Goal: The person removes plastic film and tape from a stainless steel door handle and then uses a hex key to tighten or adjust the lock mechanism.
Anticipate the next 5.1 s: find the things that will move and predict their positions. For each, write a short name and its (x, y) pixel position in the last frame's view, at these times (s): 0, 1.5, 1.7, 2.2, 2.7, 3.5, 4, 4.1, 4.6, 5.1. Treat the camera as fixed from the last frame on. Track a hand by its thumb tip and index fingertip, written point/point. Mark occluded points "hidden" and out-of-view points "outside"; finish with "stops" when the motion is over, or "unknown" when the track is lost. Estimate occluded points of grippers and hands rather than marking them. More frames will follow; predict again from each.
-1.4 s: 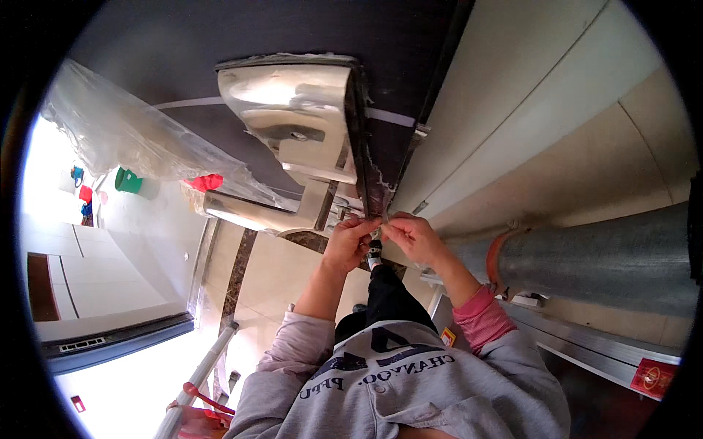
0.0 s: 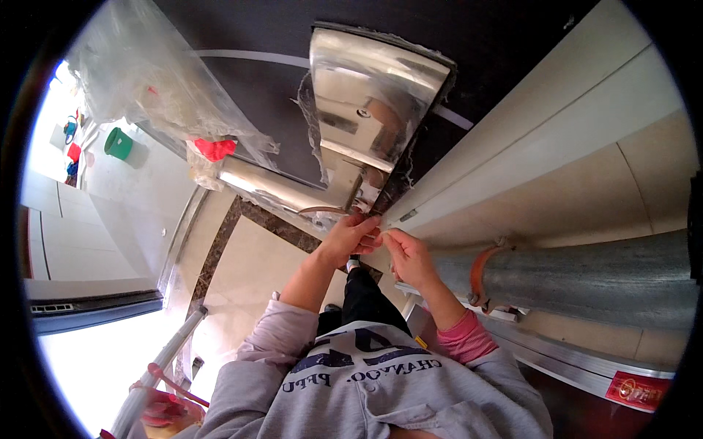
thin strip of clear plastic film: (382, 228) (374, 225) (376, 229) (378, 216) (384, 237) (384, 233) (372, 236) (363, 235) (391, 263) (382, 224)
left hand: (375, 220)/(379, 224) (363, 226)/(370, 228) (370, 217)/(376, 224) (371, 211)/(376, 224) (366, 225)/(376, 227) (374, 219)/(375, 220) (369, 245)/(370, 243) (346, 236)/(350, 233) (373, 210)/(393, 209) (377, 220)/(381, 219)
right hand: (385, 238)/(379, 244) (379, 218)/(373, 231) (380, 219)/(376, 232) (381, 217)/(376, 234) (384, 226)/(378, 242) (392, 241)/(382, 251) (381, 209)/(371, 229) (382, 209)/(373, 229) (383, 228)/(381, 256) (388, 214)/(390, 235)

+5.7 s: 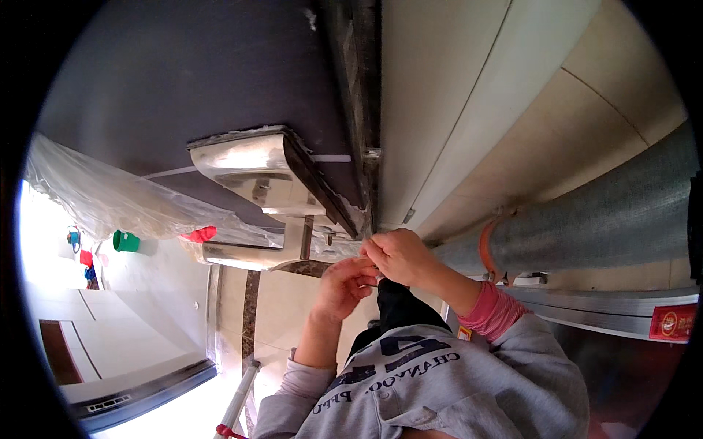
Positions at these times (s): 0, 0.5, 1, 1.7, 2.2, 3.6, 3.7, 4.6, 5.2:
thin strip of clear plastic film: (369, 250) (366, 237) (374, 246) (372, 270) (372, 260) (379, 235) (378, 239) (366, 252) (365, 237)
left hand: (355, 260)/(367, 261) (355, 234)/(376, 227) (354, 243)/(364, 245) (364, 252)/(375, 260) (354, 259)/(368, 260) (371, 226)/(372, 227) (369, 228)/(370, 231) (351, 253)/(361, 249) (353, 226)/(372, 233)
right hand: (364, 246)/(375, 256) (364, 251)/(378, 261) (386, 242)/(405, 258) (355, 238)/(369, 246) (376, 245)/(383, 247) (375, 251)/(385, 253) (374, 253)/(383, 252) (353, 225)/(364, 235) (366, 227)/(373, 254)

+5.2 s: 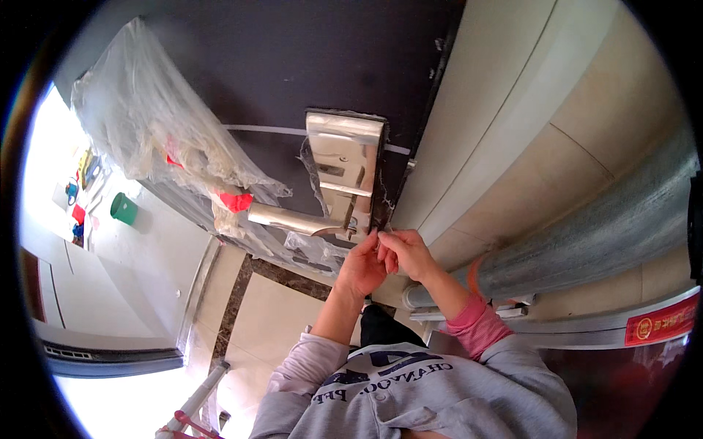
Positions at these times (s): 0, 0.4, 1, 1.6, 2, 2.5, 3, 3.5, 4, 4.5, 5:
thin strip of clear plastic film: (379, 241) (380, 252) (392, 258) (391, 252) (385, 255) (373, 252) (380, 254) (384, 246) (391, 262) (384, 257) (381, 226)
left hand: (370, 231)/(386, 239) (373, 232)/(382, 234) (377, 247)/(384, 254) (371, 262)/(377, 273) (376, 263)/(381, 273) (360, 266)/(358, 255) (371, 213)/(384, 198) (374, 215)/(390, 201) (373, 226)/(385, 213) (371, 246)/(382, 233) (378, 230)/(386, 218)
right hand: (382, 233)/(383, 258) (380, 258)/(386, 282) (369, 229)/(391, 240) (381, 243)/(407, 246) (371, 228)/(394, 231) (377, 215)/(399, 221) (384, 217)/(401, 216) (380, 220)/(394, 218) (382, 243)/(403, 237) (376, 226)/(386, 227) (372, 243)/(385, 245)

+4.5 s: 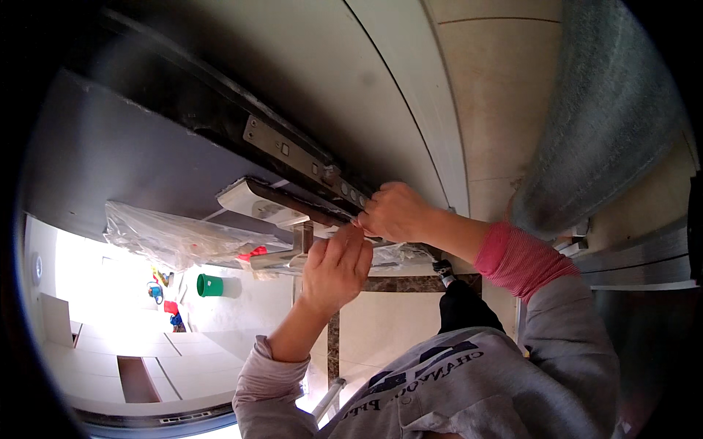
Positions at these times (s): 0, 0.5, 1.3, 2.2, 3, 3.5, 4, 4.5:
thin strip of clear plastic film: (387, 250) (370, 224) hidden hidden (363, 234) (348, 228) (357, 227) (367, 226)
left hand: (356, 251)/(360, 235) (356, 234)/(359, 219) (378, 236)/(374, 224) (365, 237)/(365, 228) (353, 250)/(358, 238) (348, 255)/(352, 239) (348, 241)/(352, 231) (341, 253)/(342, 244)
right hand: (365, 226)/(377, 222) (369, 243)/(382, 240) (394, 210)/(394, 207) (375, 249)/(380, 243) (367, 255)/(377, 251) (358, 240)/(363, 238) (363, 247)/(371, 248) (363, 256)/(367, 254)

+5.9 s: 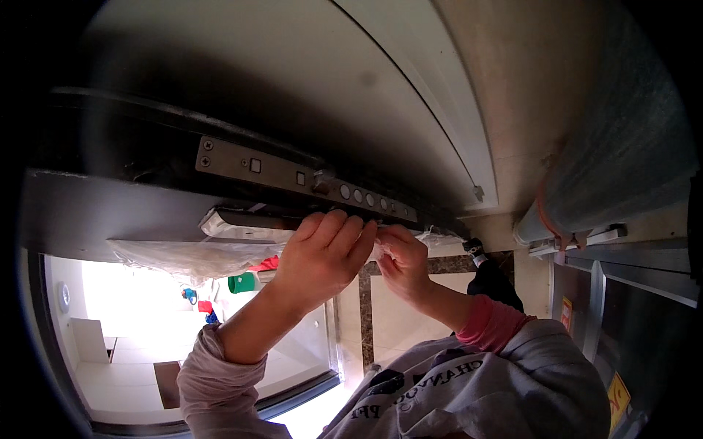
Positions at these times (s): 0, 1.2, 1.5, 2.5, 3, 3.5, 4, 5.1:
thin strip of clear plastic film: (377, 248) (371, 300) (400, 242) (414, 235) (402, 225) (397, 237) (453, 283) (420, 242)
left hand: (352, 251)/(362, 226) (349, 351)/(337, 347) (359, 329)/(349, 315) (390, 217)/(399, 217) (400, 218)/(399, 217) (402, 222)/(404, 218) (437, 289)/(439, 297) (360, 214)/(358, 221)
right hand: (376, 250)/(366, 237) (375, 295)/(353, 269) (397, 247)/(394, 245) (422, 245)/(421, 242) (401, 246)/(384, 232) (400, 248)/(391, 236) (437, 261)/(442, 247) (415, 235)/(420, 239)

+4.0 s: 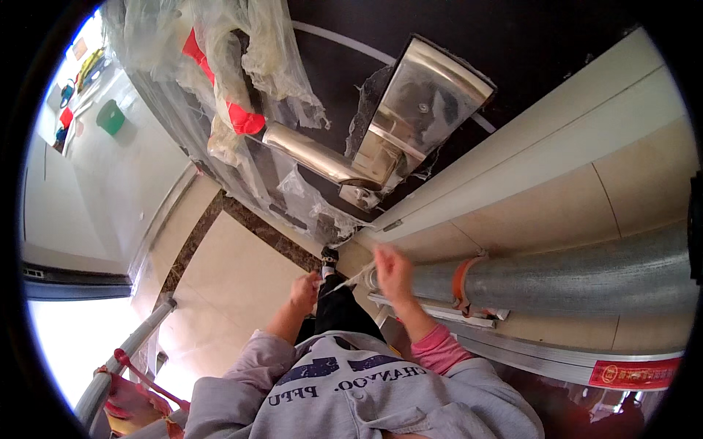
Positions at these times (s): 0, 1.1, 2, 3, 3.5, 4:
thin strip of clear plastic film: (351, 279) (414, 235) (424, 225) (397, 192) (408, 192) (422, 185)
left hand: (318, 273)/(317, 281) (409, 178)/(403, 182) (411, 178)/(400, 179) (381, 201)/(384, 203) (397, 176)/(413, 179) (409, 170)/(414, 176)
right hand: (370, 254)/(377, 246) (420, 228)/(412, 232) (419, 232)/(417, 224) (403, 173)/(406, 184) (413, 181)/(413, 195) (420, 190)/(424, 205)

